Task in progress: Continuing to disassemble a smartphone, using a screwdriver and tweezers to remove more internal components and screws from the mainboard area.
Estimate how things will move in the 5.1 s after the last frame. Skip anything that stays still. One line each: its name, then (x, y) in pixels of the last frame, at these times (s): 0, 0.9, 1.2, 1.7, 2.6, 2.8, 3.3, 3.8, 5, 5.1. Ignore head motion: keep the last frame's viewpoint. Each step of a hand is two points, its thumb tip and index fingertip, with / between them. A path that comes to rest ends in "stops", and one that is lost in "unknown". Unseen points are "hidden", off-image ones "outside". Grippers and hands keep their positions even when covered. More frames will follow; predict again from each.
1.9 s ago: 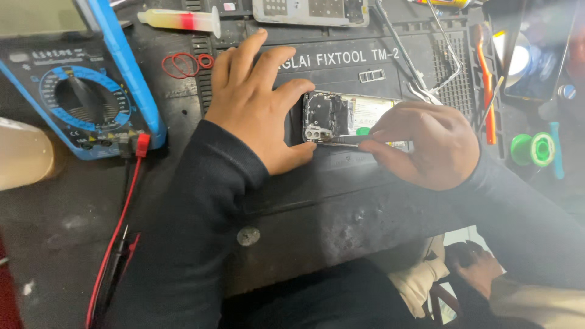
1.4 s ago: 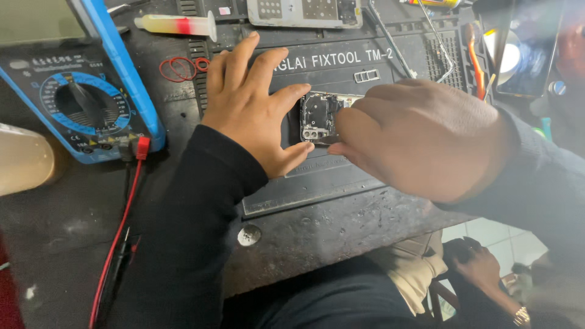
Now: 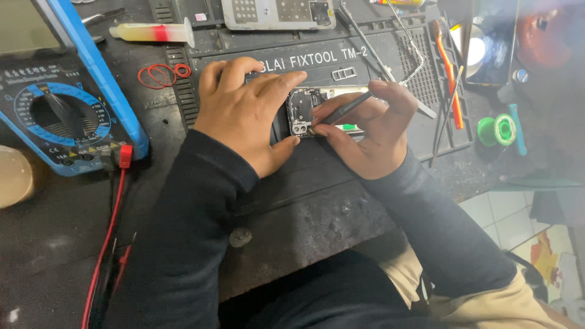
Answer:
gray precision screwdriver: (346, 109) (356, 94) (370, 91) (390, 92) (349, 106) (344, 109) (338, 116) hidden (325, 122) (375, 59)
left hand: (296, 139)/(299, 73) (307, 140)/(301, 121) (313, 126)/(306, 122) (330, 117)/(314, 114) (293, 143)/(304, 67) (293, 140)/(302, 62) (288, 142)/(298, 58) (293, 137)/(296, 61) (275, 108)/(287, 60) (271, 70)/(271, 30)
right hand: (320, 123)/(370, 87) (333, 109)/(385, 66) (339, 108)/(404, 67) (346, 104)/(432, 74) (328, 122)/(379, 81) (325, 122)/(373, 84) (328, 128)/(348, 105) (300, 133)/(330, 123) (330, 113)/(328, 112) (364, 69)/(360, 66)

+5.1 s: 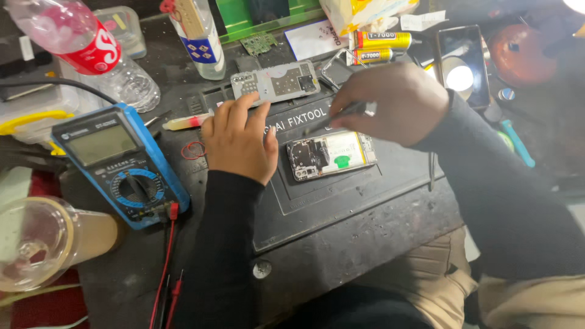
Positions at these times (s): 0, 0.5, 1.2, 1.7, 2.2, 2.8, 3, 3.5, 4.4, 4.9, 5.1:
gray precision screwdriver: (343, 114) (391, 65) (374, 70) (376, 113) (370, 116) (364, 118) (365, 116) (352, 112) (300, 143) (297, 153) (297, 157)
left hand: (271, 134)/(266, 107) (278, 108)/(264, 92) (287, 103)/(279, 103) (319, 145)/(316, 144) (315, 146)/(312, 145) (314, 143)/(311, 142) (313, 143)/(312, 140) (303, 140)/(304, 132) (299, 187)/(259, 108) stops
right hand: (334, 123)/(334, 120) (386, 61)/(391, 56) (374, 73)/(376, 36) (350, 132)/(406, 92) (345, 133)/(404, 95) (341, 132)/(399, 94) (342, 130)/(400, 93) (326, 130)/(378, 95) (297, 158)/(303, 122) (294, 164)/(296, 135) (300, 160)/(293, 140)

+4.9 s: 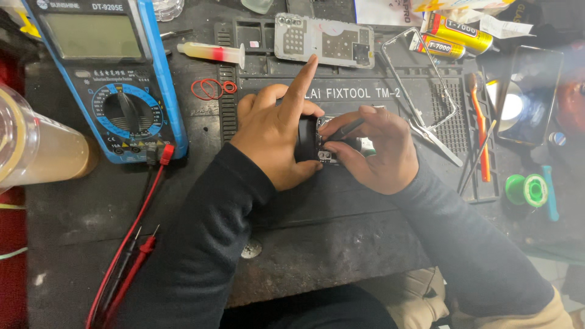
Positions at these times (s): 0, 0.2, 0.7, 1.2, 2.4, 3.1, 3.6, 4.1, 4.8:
opened smartphone with exposed battery: (352, 143) (351, 144) (347, 142) (339, 144) (348, 145) stops
gray precision screwdriver: (344, 131) (342, 136) (333, 142) (325, 143) (340, 136) (494, 64) (474, 95) (447, 134) (438, 135)
left hand: (319, 169)/(313, 61) (319, 169)/(312, 61) (319, 172)/(309, 64) (319, 170)/(309, 61) (324, 175)/(318, 72) (315, 63)/(328, 41) (369, 131)/(361, 129) (359, 142)/(351, 139) (366, 143)/(357, 135)
right hand: (330, 142)/(361, 108) (339, 141)/(349, 113) (344, 143)/(360, 130) (322, 142)/(351, 130) (341, 138)/(346, 135) (474, 66)/(493, 52) (427, 116)/(563, 65) (399, 146)/(504, 123) (390, 145)/(504, 125)

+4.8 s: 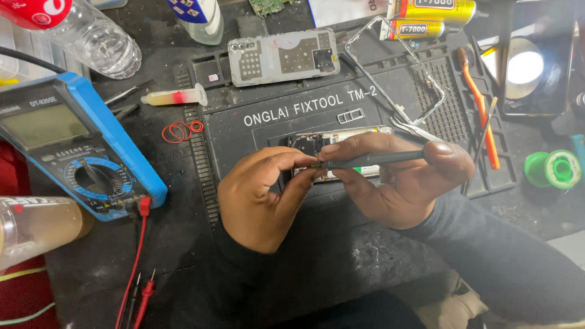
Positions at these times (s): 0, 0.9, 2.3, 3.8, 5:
opened smartphone with exposed battery: (338, 154) (338, 160) (317, 156) stops
gray precision screwdriver: (377, 159) (457, 36) (426, 50) (366, 112) (388, 93)
left hand: (321, 167)/(313, 159) (303, 179)/(253, 136) (281, 180)/(200, 112) (287, 175)/(246, 160) (288, 175)/(297, 156)
right hand: (342, 168)/(426, 152) (437, 64)/(540, 33) (436, 37)/(445, 63) (373, 124)/(379, 62) (399, 98)/(410, 35)

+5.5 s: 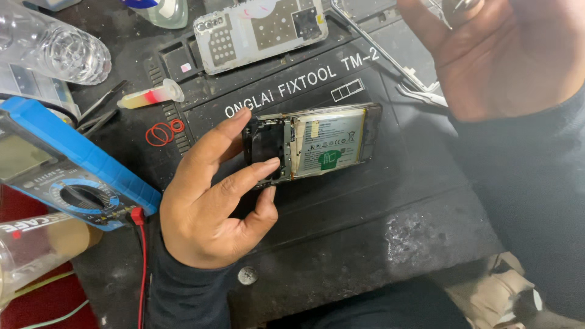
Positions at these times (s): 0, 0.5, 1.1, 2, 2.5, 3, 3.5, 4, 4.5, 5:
gray precision screwdriver: (460, 7) outside outside outside outside (446, 36) (423, 88) (401, 99) (384, 119) (365, 118)
left hand: (264, 182)/(271, 161) (264, 179)/(271, 158) (266, 178)/(277, 163) (283, 173)/(288, 147) (308, 172)/(307, 126) (306, 174)/(310, 137) (304, 177)/(310, 138) (305, 179)/(309, 137) (310, 184)/(308, 141) (308, 186)/(306, 145)

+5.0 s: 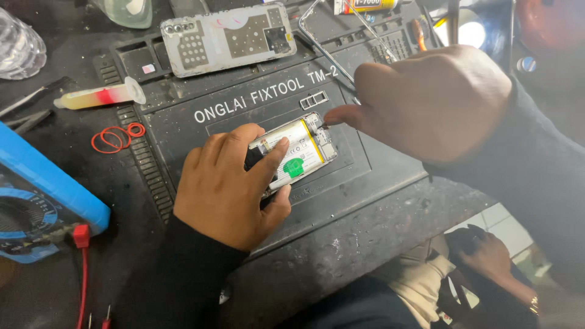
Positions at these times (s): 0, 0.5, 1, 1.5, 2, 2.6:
opened smartphone with exposed battery: (285, 155) (283, 157) (280, 160) (281, 159) (284, 159) (284, 168)
gray precision screwdriver: (333, 122) (335, 118) (339, 113) (336, 115) (327, 122) (398, 69)
left hand: (283, 187)/(282, 146) (282, 189)/(278, 148) (281, 189)/(275, 151) (281, 188)/(275, 150) (281, 193)/(278, 149) (283, 200)/(257, 118)
right hand: (336, 119)/(390, 103) (335, 109)/(368, 108) (326, 114)/(367, 105) (331, 123)/(356, 97) (332, 117)/(354, 106) (384, 69)/(385, 61)

